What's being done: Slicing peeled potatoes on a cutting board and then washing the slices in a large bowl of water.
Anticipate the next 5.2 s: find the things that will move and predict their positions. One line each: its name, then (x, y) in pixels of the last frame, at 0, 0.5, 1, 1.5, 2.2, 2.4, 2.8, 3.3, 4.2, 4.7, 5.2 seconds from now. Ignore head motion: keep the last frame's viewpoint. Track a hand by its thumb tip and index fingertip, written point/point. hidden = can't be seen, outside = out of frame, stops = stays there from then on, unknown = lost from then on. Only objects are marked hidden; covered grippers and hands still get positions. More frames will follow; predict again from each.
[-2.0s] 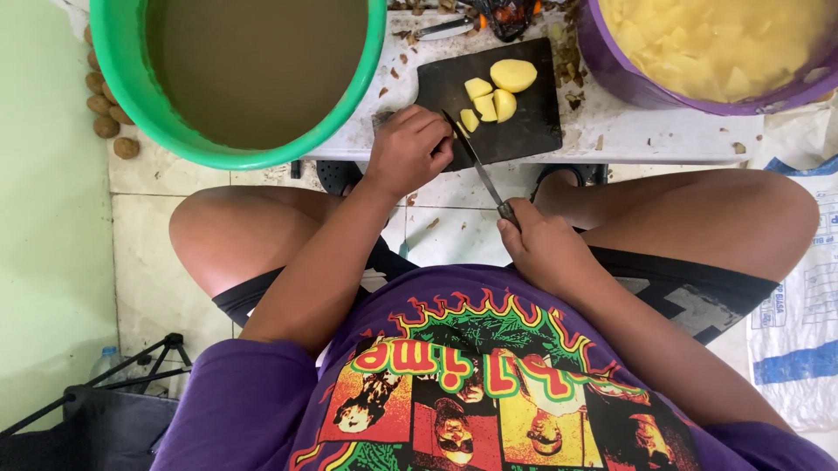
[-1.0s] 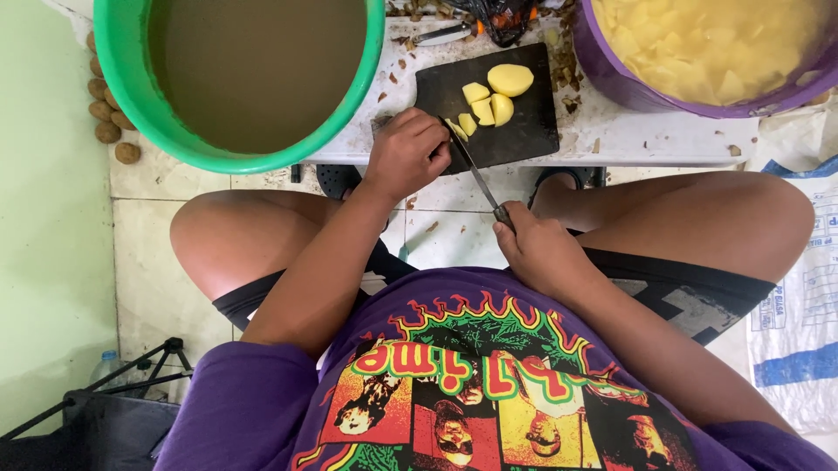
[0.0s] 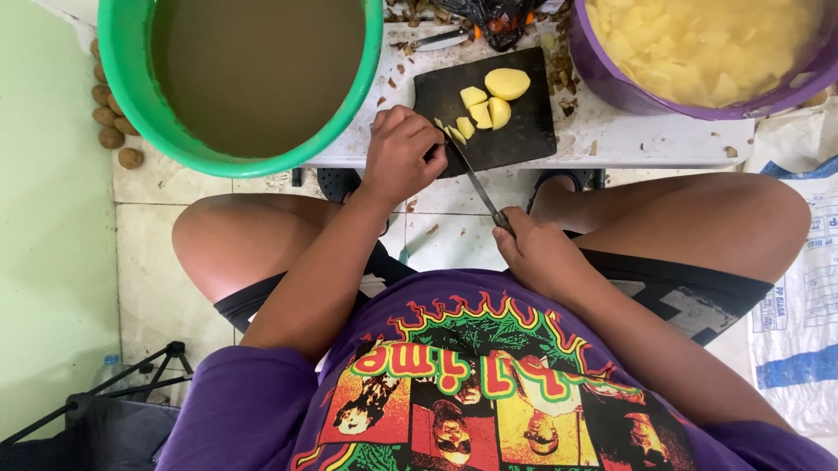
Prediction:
kitchen knife with dark handle: (481, 190) (479, 190) (478, 192) (494, 186) (501, 180) (524, 166) (527, 162) (520, 161) (509, 158) (510, 154) (508, 167)
peeled potato wedge: (465, 127) (465, 127) (465, 127) (465, 127) (465, 127) (465, 127) (465, 127) (464, 133) (467, 126) (469, 123) (444, 127)
left hand: (438, 142)/(439, 144) (437, 143)/(439, 144) (437, 144)/(438, 145) (433, 139)/(439, 133) (455, 157)/(448, 110) (462, 167)/(451, 153) (457, 151)/(450, 136) (460, 148)/(460, 129) (445, 115)/(447, 112) (466, 127)/(464, 114) (447, 124)/(444, 121)
right hand: (498, 229)/(504, 218) (497, 229)/(502, 221) (496, 231)/(503, 222) (509, 233)/(519, 211) (525, 231)/(536, 202) (540, 221)/(553, 196) (538, 212)/(548, 189) (534, 209)/(541, 190) (526, 210)/(536, 189) (526, 207)/(536, 186) (521, 212)/(530, 191)

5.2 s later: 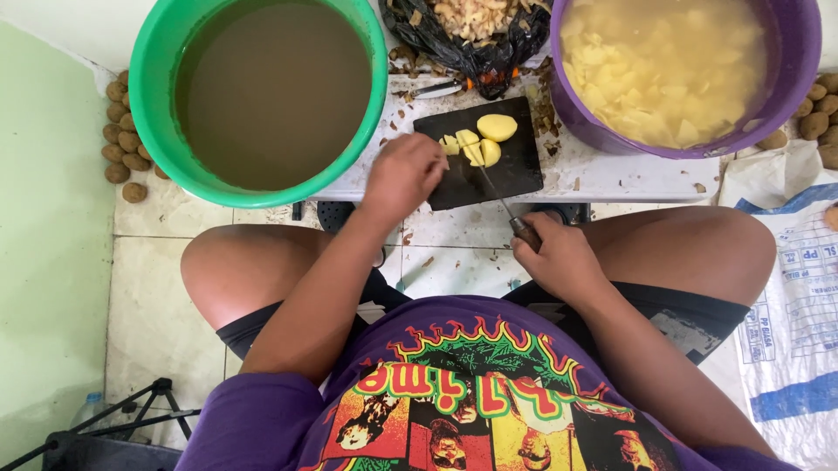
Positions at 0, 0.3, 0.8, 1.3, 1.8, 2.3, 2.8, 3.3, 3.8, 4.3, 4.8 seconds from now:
kitchen knife with dark handle: (500, 199) (475, 212) (480, 207) (473, 210) stops
left hand: (445, 160)/(442, 157) (424, 156)/(431, 150) (431, 172)/(437, 165) (437, 172)/(438, 169) (436, 170)/(439, 169) (436, 168)/(438, 170) (433, 168)/(437, 170) (435, 168)/(437, 171) (434, 169)/(436, 170) stops
right hand: (514, 240)/(521, 220) (495, 253)/(498, 233) (498, 249)/(502, 232) (490, 251)/(493, 236) stops

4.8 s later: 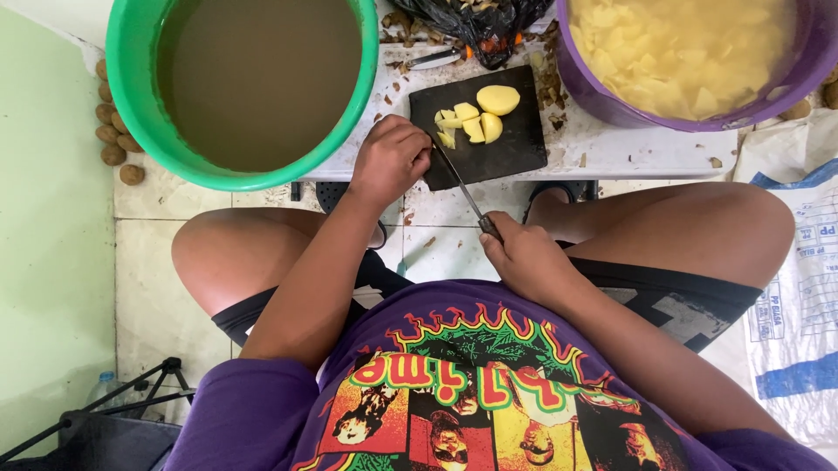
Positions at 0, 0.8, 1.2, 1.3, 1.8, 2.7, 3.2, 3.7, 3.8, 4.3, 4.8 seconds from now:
kitchen knife with dark handle: (469, 196) (473, 196) (475, 195) (476, 196) (477, 195) (474, 198) (487, 188) (493, 176) (493, 176) (497, 170) (508, 163)
left hand: (423, 144)/(428, 147) (436, 152)/(435, 148) (437, 152)/(435, 147) (436, 151)/(435, 147) (434, 151)/(436, 148) (435, 152)/(435, 148) (443, 159)/(440, 149) (439, 152)/(436, 154) (439, 152)/(440, 150) (441, 135)/(444, 120) (446, 148)/(451, 126)
right hand: (486, 237)/(489, 221) (489, 235)/(492, 222) (492, 234)/(495, 221) (493, 234)/(496, 220) (494, 236)/(497, 221) (489, 236)/(493, 223) (506, 229)/(506, 213) (507, 219)/(510, 203) (506, 218)/(510, 202) (512, 215)/(513, 199) (520, 208)/(520, 196)

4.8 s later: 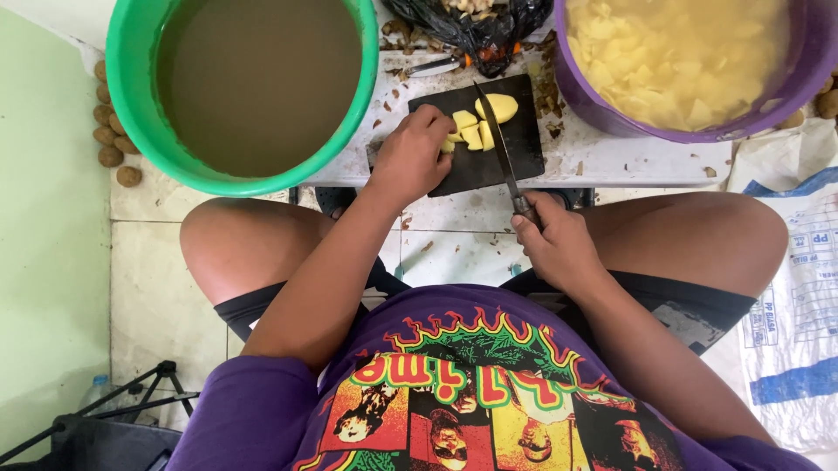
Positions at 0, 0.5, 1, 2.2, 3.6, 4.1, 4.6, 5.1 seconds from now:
kitchen knife with dark handle: (508, 170) (520, 160) (511, 161) (489, 179) (478, 186) (489, 183) (492, 175) (491, 174)
peeled potato chunk: (463, 119) (470, 120) hidden (418, 104) (444, 147) stops
left hand: (447, 155)/(452, 132) (462, 140)/(467, 108) (456, 136)/(473, 114) (417, 107)/(426, 83) (439, 154)/(437, 133) (444, 149)/(451, 140) (440, 144)/(445, 135) (417, 104)/(419, 115)
right hand: (520, 215)/(520, 202) (526, 209)/(520, 193) (519, 211)/(516, 194) (496, 220)/(501, 197) (495, 229)/(498, 205) (499, 225)/(506, 200) (504, 219)/(511, 193) (502, 221)/(510, 194)

